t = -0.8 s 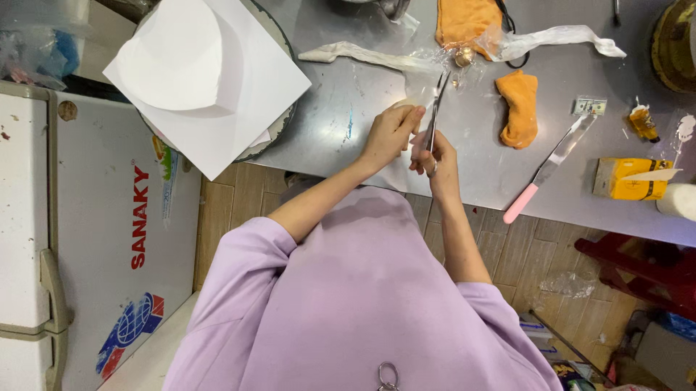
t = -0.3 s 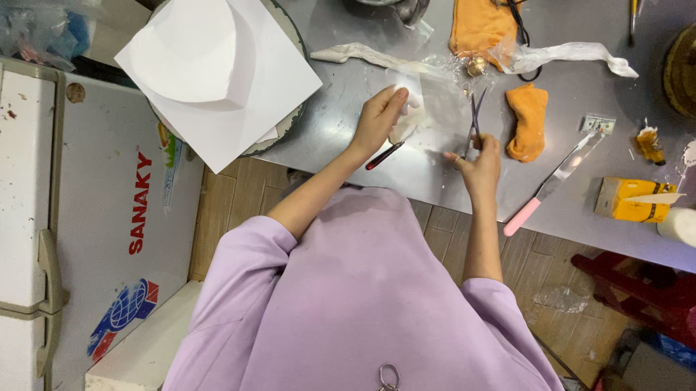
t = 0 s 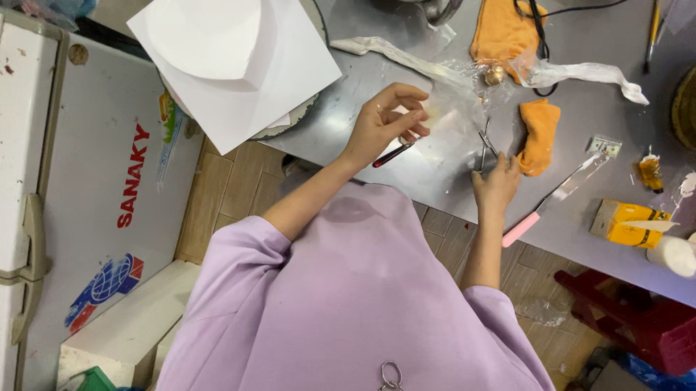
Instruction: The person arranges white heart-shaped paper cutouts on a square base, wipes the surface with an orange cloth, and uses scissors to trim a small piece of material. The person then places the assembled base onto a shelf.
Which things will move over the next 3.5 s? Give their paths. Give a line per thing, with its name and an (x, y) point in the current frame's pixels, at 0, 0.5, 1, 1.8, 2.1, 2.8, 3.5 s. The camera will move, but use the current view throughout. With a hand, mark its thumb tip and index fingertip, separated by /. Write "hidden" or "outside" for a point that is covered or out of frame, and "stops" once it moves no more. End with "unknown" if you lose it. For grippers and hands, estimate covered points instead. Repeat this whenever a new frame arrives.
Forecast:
metal scissors: (485, 144) (461, 135) stops
small clear plastic strip: (419, 112) (321, 117) (311, 65) (279, 56) (203, 108) (147, 141) (261, 44)
white heart-shaped cake on square board: (231, 48) (231, 48) (242, 32) (229, 29) (154, 16) (154, 16) (220, 34)
round cake turntable: (244, 59) (244, 59) (250, 47) (223, 39) (151, 25) (151, 25) (213, 42)
left hand: (416, 116)/(420, 102) (301, 127)/(309, 121) (205, 128)/(209, 122) (153, 74)/(162, 63) (133, 86)/(141, 69) (126, 137)/(126, 132) (155, 67)/(152, 43)
right hand: (472, 170)/(501, 148) (338, 113)/(332, 87) (325, 40)/(331, 13) (287, 56)/(298, 28) (217, 109)/(213, 92) (184, 162)/(163, 132) (283, 76)/(263, 55)

